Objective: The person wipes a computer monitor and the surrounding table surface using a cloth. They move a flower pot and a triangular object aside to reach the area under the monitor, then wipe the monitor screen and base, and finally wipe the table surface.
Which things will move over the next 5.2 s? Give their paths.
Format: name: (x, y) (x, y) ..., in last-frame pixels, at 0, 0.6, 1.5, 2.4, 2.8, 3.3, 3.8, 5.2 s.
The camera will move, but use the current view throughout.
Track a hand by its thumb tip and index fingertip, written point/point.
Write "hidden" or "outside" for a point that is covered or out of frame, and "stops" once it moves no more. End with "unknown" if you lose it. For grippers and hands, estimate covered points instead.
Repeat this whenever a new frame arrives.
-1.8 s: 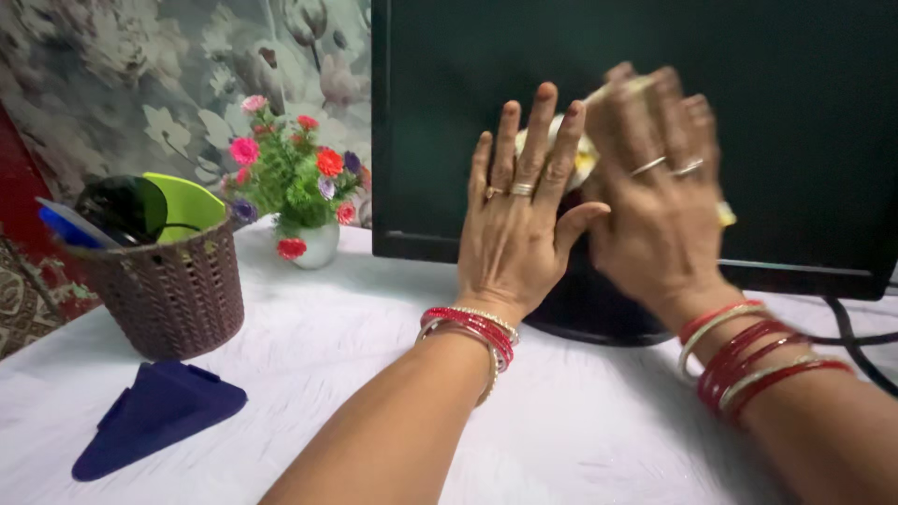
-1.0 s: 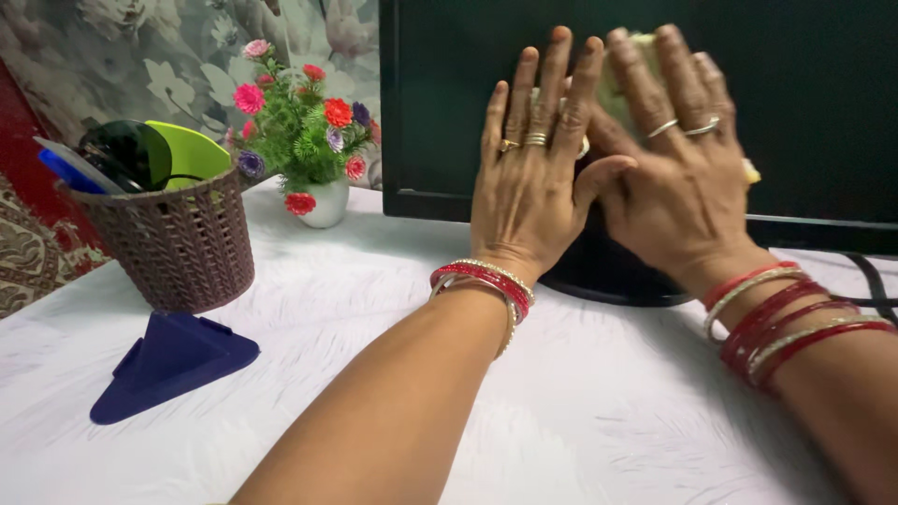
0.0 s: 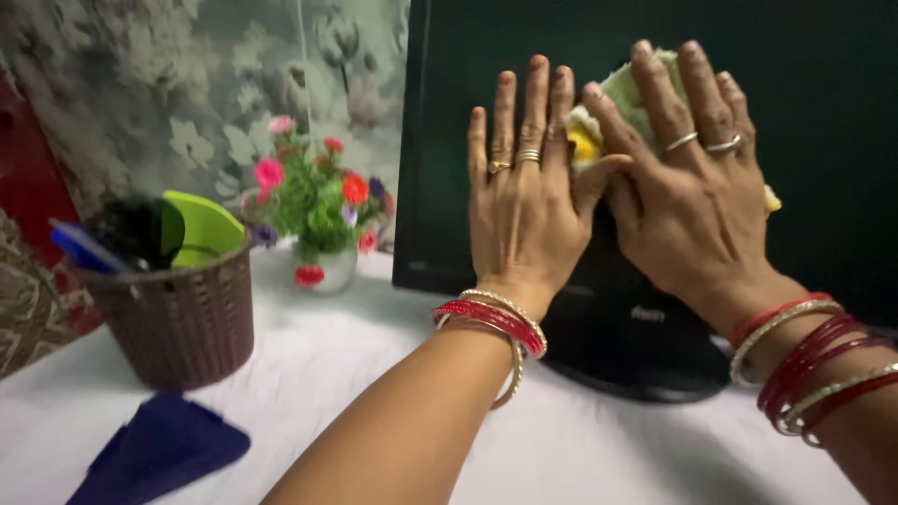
yellow and white cloth: (645, 123) outside outside outside outside outside outside (671, 210)
left hand: (617, 161)/(560, 76) outside outside outside outside outside outside (663, 302)/(653, 186)
right hand: (606, 163)/(588, 91) outside outside outside outside outside outside (625, 286)/(620, 201)

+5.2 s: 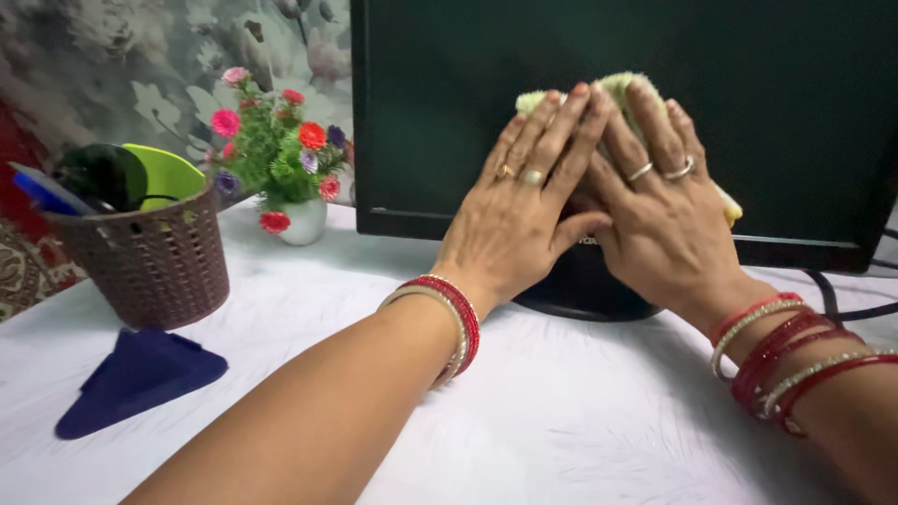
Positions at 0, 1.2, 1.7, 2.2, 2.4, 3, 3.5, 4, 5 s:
yellow and white cloth: (617, 133) outside outside outside outside outside outside outside outside
left hand: (611, 220)/(597, 108) outside outside outside outside outside outside outside outside
right hand: (581, 212)/(573, 128) outside outside outside outside outside outside outside outside

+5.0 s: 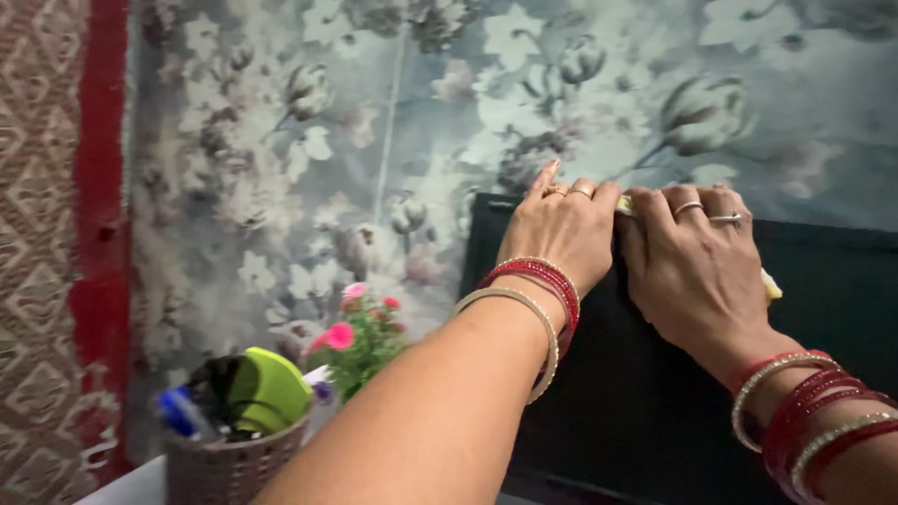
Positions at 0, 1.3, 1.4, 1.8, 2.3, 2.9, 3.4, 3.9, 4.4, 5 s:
yellow and white cloth: (629, 217) (779, 238) (839, 236) outside (826, 365) (693, 502) (717, 319) (727, 255) (662, 427) (565, 400)
left hand: (593, 211)/(605, 195) (757, 239)/(737, 219) (806, 246)/(795, 218) (895, 288)/outside (753, 388)/(814, 327) outside/(649, 499) (665, 395)/(675, 306) (693, 336)/(693, 234) outside/(627, 403) (526, 492)/(531, 387)
right hand: (626, 226)/(639, 200) (787, 256)/(792, 209) (841, 258)/(852, 206) outside (801, 413)/(833, 339) outside/(655, 485) (709, 371)/(690, 292) (711, 301)/(711, 227) (655, 496)/(640, 401) (556, 468)/(535, 384)

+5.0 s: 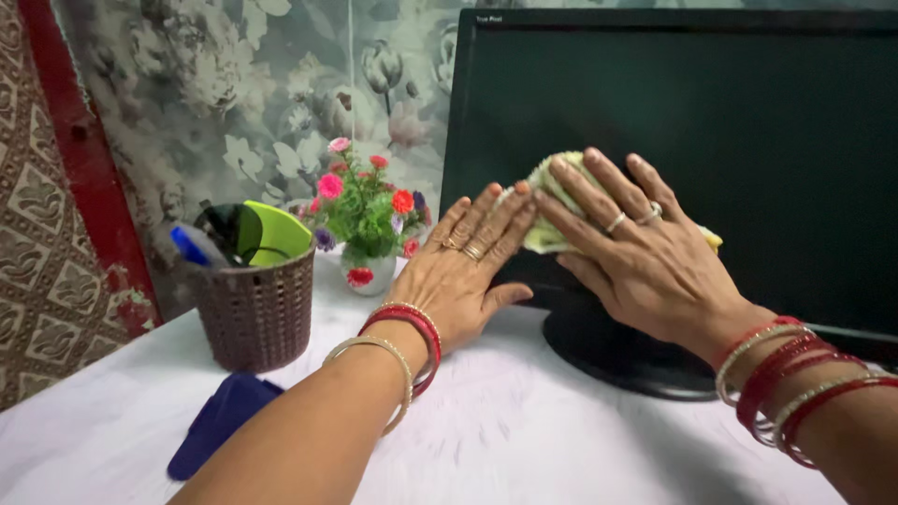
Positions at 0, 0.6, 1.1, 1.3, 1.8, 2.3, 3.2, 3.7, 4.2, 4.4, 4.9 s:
yellow and white cloth: (564, 208) outside outside outside outside (834, 242) (666, 333) (646, 315) (644, 318) (650, 318) (664, 340)
left hand: (531, 292)/(532, 203) (637, 87)/outside (864, 82)/outside outside outside (759, 301)/(809, 242) (623, 355)/(594, 330) (626, 326)/(595, 322) (621, 322)/(597, 321) (624, 328)/(602, 307) (621, 365)/(644, 302)
right hand: (557, 262)/(537, 191) (643, 48)/outside (864, 21)/outside outside outside (815, 299)/(845, 216) (690, 358)/(708, 389) (674, 361)/(670, 348) (672, 354)/(676, 345) (667, 337)/(689, 339) (670, 384)/(686, 371)

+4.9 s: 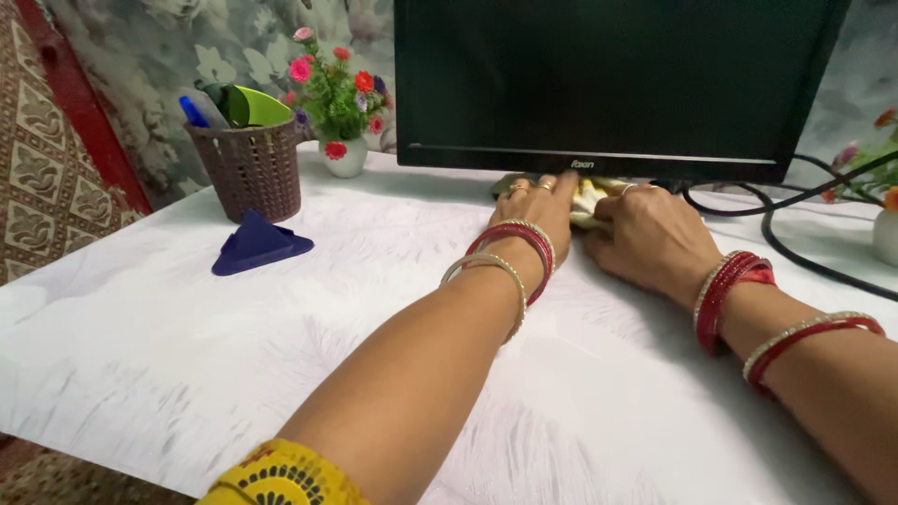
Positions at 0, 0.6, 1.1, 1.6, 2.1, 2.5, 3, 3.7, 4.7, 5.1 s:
yellow and white cloth: (586, 201) (619, 195) (578, 213) (587, 218) (583, 209) (576, 203) (567, 197) hidden (590, 222) (584, 202)
left hand: (552, 224)/(571, 172) (607, 162)/(578, 169) (558, 154)/(529, 153) (556, 220)/(547, 217) (504, 152)/(482, 119) (571, 218)/(540, 201) (567, 210)/(538, 188) (571, 187)/(539, 210) (584, 244)/(572, 212) (577, 227)/(551, 191)
right hand: (589, 234)/(605, 226) (664, 158)/(649, 171) (641, 181)/(651, 166) (589, 236)/(596, 210) (644, 208)/(662, 174) (612, 214)/(615, 199) (576, 212)/(580, 198) (585, 199)/(613, 241) (605, 246)/(600, 251) (623, 192)/(629, 220)

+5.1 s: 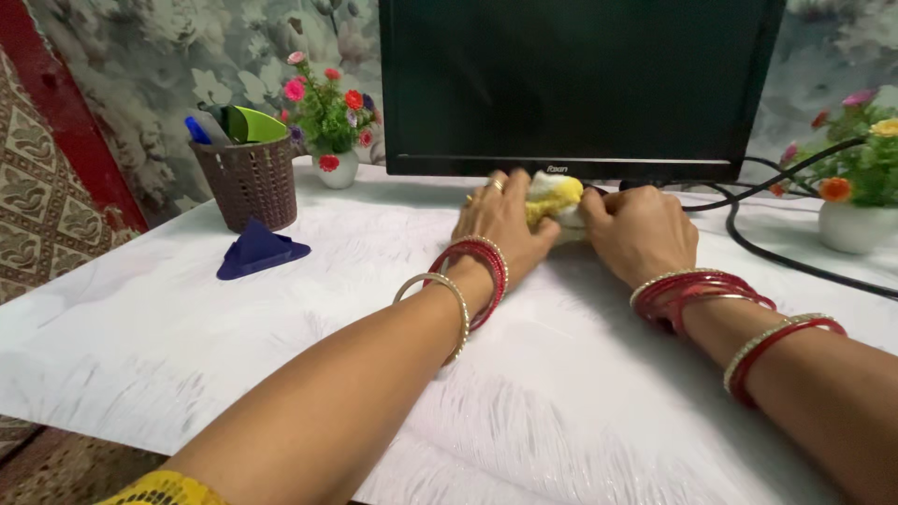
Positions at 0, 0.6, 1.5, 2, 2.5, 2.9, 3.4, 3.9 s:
yellow and white cloth: (556, 203) (540, 208) (512, 203) (544, 199) (562, 217) (569, 239) (553, 209) (540, 207)
left hand: (549, 225)/(527, 195) (541, 220)/(523, 193) (527, 199)/(519, 205) (537, 196)/(524, 223) (554, 225)/(546, 198) (561, 217)/(549, 207) (556, 226)/(541, 205) (537, 207)/(517, 212)
right hand: (589, 194)/(598, 218) (547, 224)/(563, 215) (564, 210)/(582, 243) (581, 236)/(585, 228) (574, 262)/(566, 236) (589, 225)/(613, 210) (566, 223)/(578, 210) (563, 239)/(571, 235)

